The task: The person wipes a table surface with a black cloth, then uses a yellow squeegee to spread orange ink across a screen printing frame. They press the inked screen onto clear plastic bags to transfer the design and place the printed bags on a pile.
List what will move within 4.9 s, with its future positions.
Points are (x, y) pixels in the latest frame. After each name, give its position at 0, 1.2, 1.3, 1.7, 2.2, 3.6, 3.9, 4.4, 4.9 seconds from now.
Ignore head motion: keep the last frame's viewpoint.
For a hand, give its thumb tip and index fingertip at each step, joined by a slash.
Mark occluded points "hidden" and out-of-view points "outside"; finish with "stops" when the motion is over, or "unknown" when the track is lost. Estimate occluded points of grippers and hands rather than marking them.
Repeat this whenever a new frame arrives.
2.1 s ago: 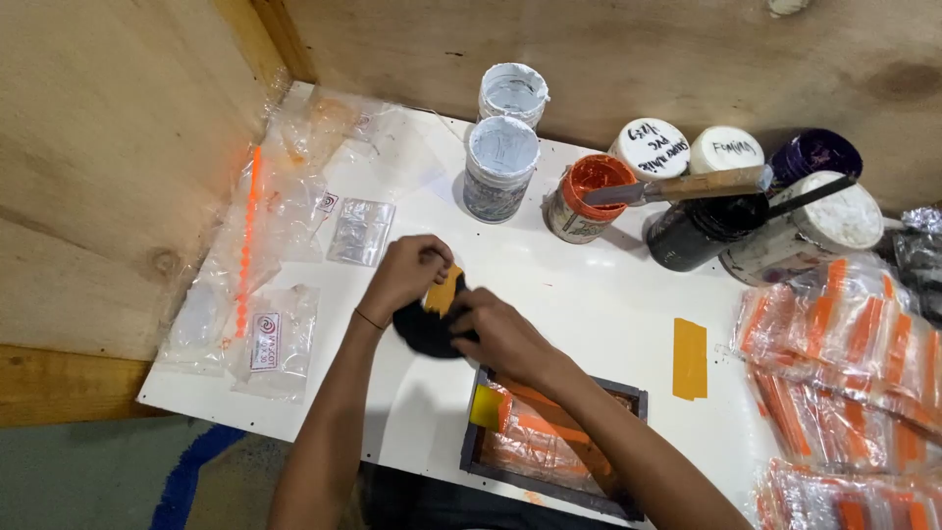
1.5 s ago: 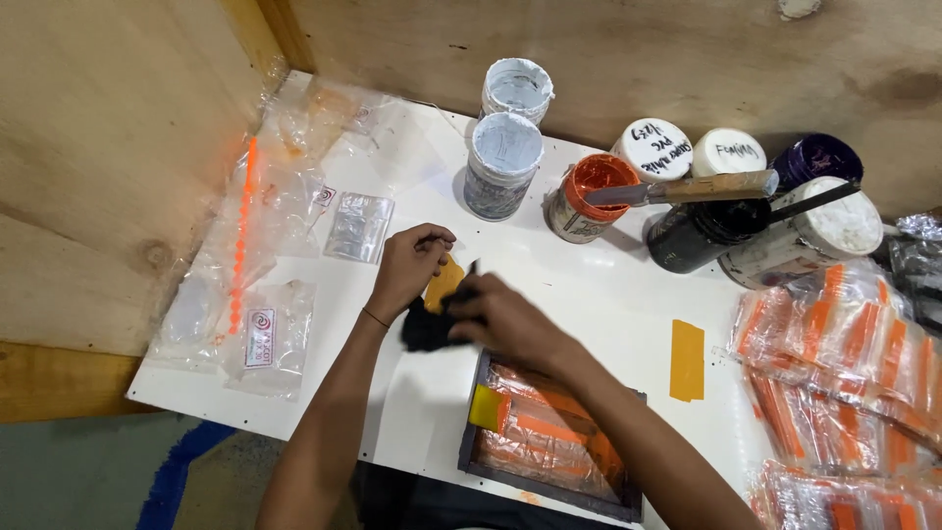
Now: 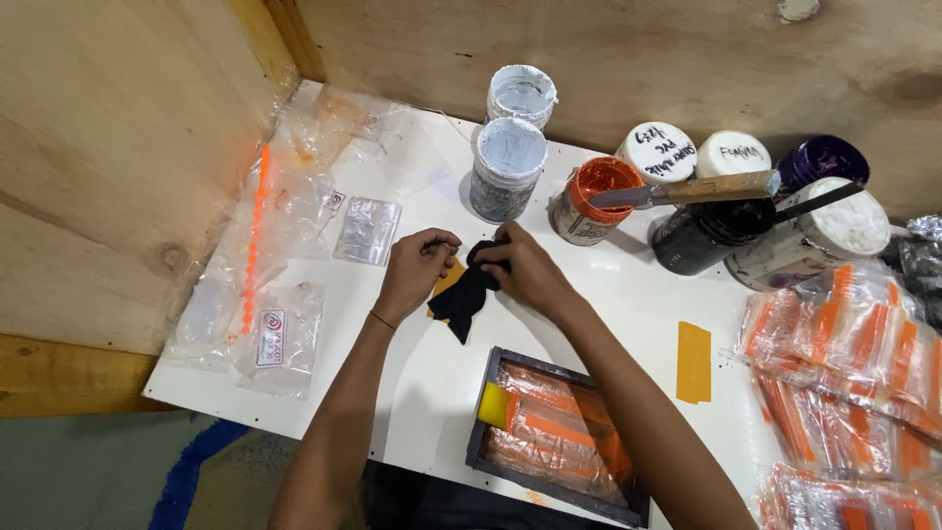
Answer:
black cloth: (467, 294) (469, 323) (469, 318) (437, 322) (435, 325) (563, 290) (590, 284) (489, 313) (620, 295)
right hand: (485, 270)/(475, 260) (484, 343)/(480, 286) (486, 309)/(482, 282) (442, 311)/(468, 274) (450, 310)/(467, 279) (595, 293)/(596, 281) (618, 280)/(617, 272) (520, 299)/(516, 287) (640, 320)/(642, 307)

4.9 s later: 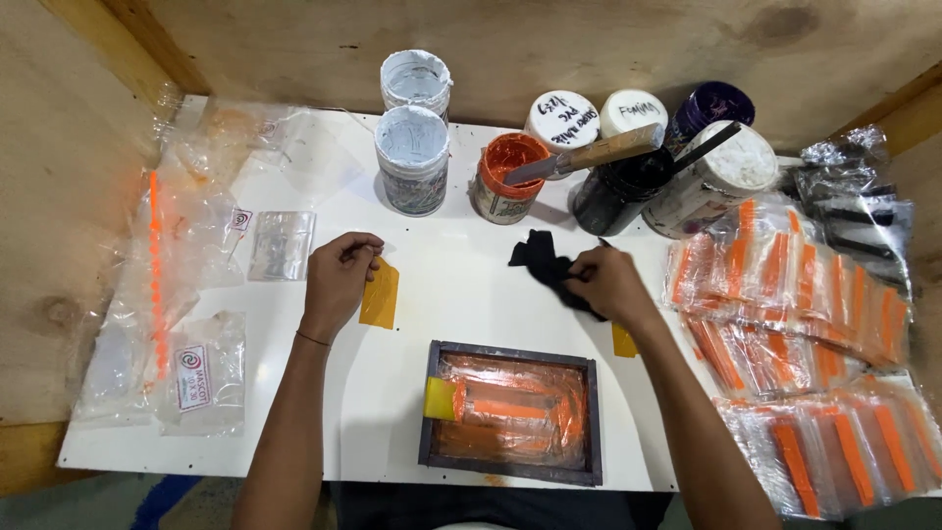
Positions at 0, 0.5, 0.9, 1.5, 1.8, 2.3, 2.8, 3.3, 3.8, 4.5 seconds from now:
black cloth: (549, 266) (495, 301) (544, 292) (429, 270) (360, 299) (328, 340) (311, 366) stops
left hand: (367, 250)/(382, 247) (367, 250)/(381, 247) (368, 250)/(382, 247) (361, 248)/(374, 241) (315, 232)/(332, 227) (235, 237)/(245, 224) (226, 241)/(234, 230) (223, 237)/(229, 225) (221, 238)/(225, 225) (266, 238)/(259, 223)
right hand: (571, 288)/(570, 275) (510, 318)/(510, 307) (561, 296)/(566, 284) (432, 276)/(434, 266) (352, 304)/(344, 294) (275, 394)/(249, 410) (334, 327)/(325, 323) (262, 256)/(254, 246) (275, 251)/(272, 247) (284, 247)/(284, 242)

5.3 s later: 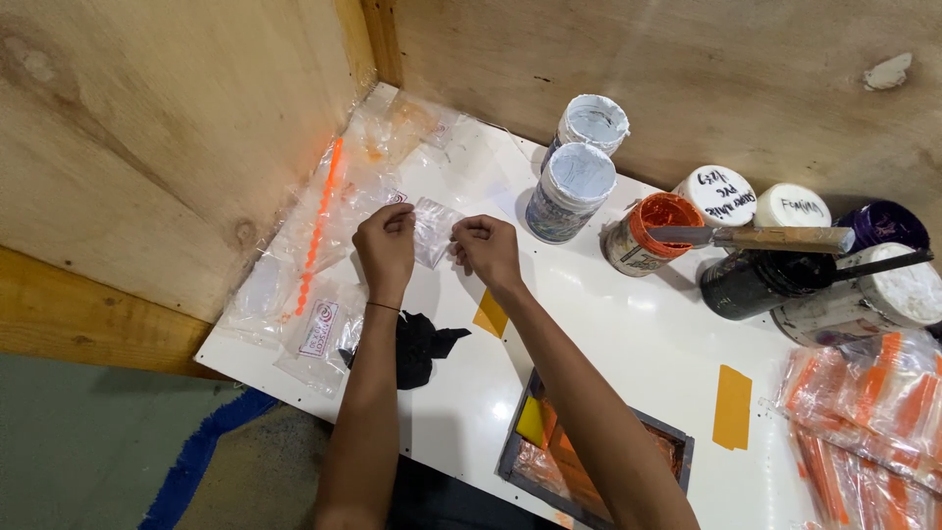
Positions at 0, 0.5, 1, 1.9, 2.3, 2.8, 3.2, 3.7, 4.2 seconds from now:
clear plastic bag strip: (433, 233) (452, 236) (469, 254) (511, 275) (534, 299) (573, 320) (600, 338) (606, 341) (608, 341)
left hand: (410, 219)/(410, 208) (405, 218)/(405, 205) (448, 238)/(456, 236) (447, 242)/(454, 237) (451, 244)/(456, 238) (490, 257)/(497, 254) (526, 304)/(532, 293) (522, 316)/(531, 290) (532, 326)/(541, 297)
right hand: (453, 232)/(452, 230) (492, 251)/(491, 238) (492, 261)/(485, 254) (583, 313)/(576, 299) (623, 345)/(617, 330) (682, 379)/(672, 351) (723, 395)/(715, 364) (723, 404)/(737, 374) (717, 403)/(731, 372)

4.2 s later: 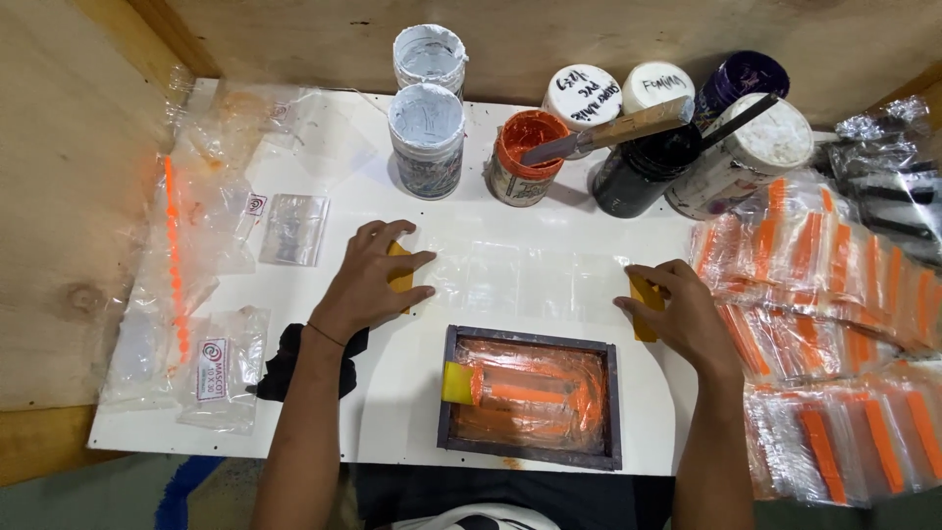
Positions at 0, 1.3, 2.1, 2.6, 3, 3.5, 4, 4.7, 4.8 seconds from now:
screen printing frame: (530, 396) (532, 397) (486, 337) (453, 278) (440, 280) stops
yellow squeegee: (459, 383) (459, 383) (439, 274) (445, 212) (441, 216) (443, 218) (442, 219) (440, 243) (439, 248)
clear plastic bag strip: (524, 277) (514, 281) (490, 264) (501, 305) stops
left hand: (430, 291)/(432, 259) (414, 265)/(414, 249) (383, 235)/(386, 228) (393, 231)/(388, 225) (393, 235)/(389, 229) (396, 236)/(392, 228) (398, 242)/(389, 222) (400, 242)/(390, 213) (400, 243)/(394, 214)
right hand: (626, 305)/(634, 271) (515, 351)/(507, 331) (503, 284)/(501, 262) (490, 253)/(502, 239) (482, 261)/(497, 248) (485, 260)/(500, 248) (467, 221)/(464, 205) (452, 247)/(443, 240) (450, 258)/(446, 250)

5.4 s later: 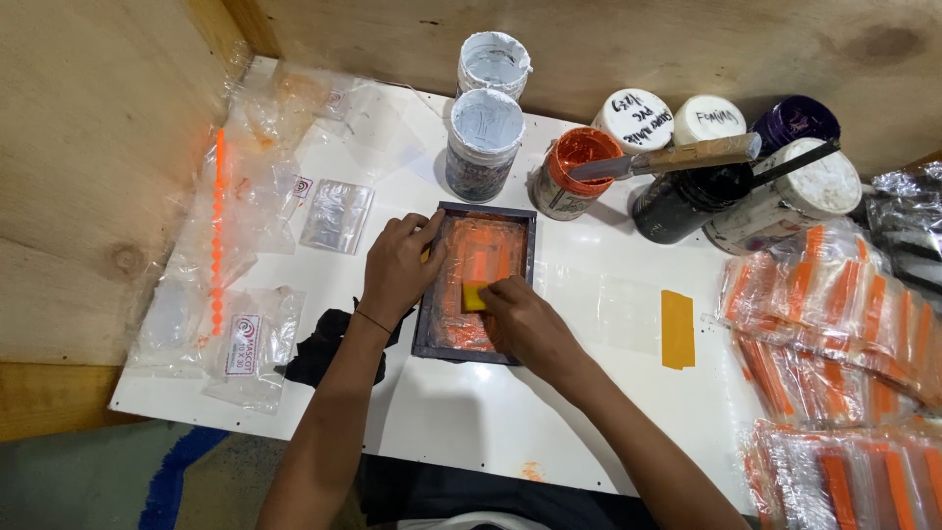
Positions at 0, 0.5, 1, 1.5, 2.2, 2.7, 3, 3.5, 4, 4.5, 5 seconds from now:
yellow squeegee: (474, 296) (472, 333) (477, 230) (461, 309) (495, 309) (494, 233) (494, 257) (477, 316) (486, 273) (484, 223) (487, 223)
right hand: (489, 313)/(477, 298) (486, 344)/(475, 331) (479, 236)/(474, 227) (473, 323)/(462, 309) (498, 310)/(485, 314) (508, 237)/(497, 229) (507, 269)/(498, 258) (490, 332)/(481, 320) (494, 282)/(483, 278) (498, 224)/(496, 208) (563, 277)/(557, 264)

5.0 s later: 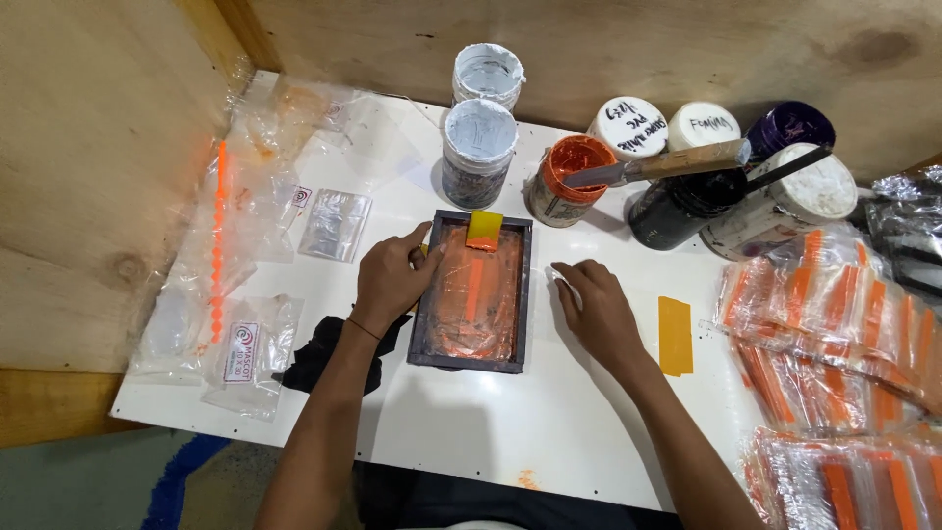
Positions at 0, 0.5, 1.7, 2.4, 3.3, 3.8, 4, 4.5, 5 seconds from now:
screen printing frame: (471, 291) (472, 289) (470, 289) (487, 295) (560, 302) (527, 297) stops
yellow squeegee: (483, 230) (483, 230) (482, 224) (498, 228) (558, 236) (540, 237) stops
left hand: (438, 251)/(426, 228) (438, 251)/(431, 229) (435, 249)/(429, 230) (447, 253)/(441, 230) (449, 280)/(455, 265) stops
right hand: (559, 282)/(553, 270) (542, 305)/(541, 282) (543, 306)/(539, 282) (564, 288)/(560, 261) (599, 293)/(601, 269) (575, 294)/(583, 273) stops

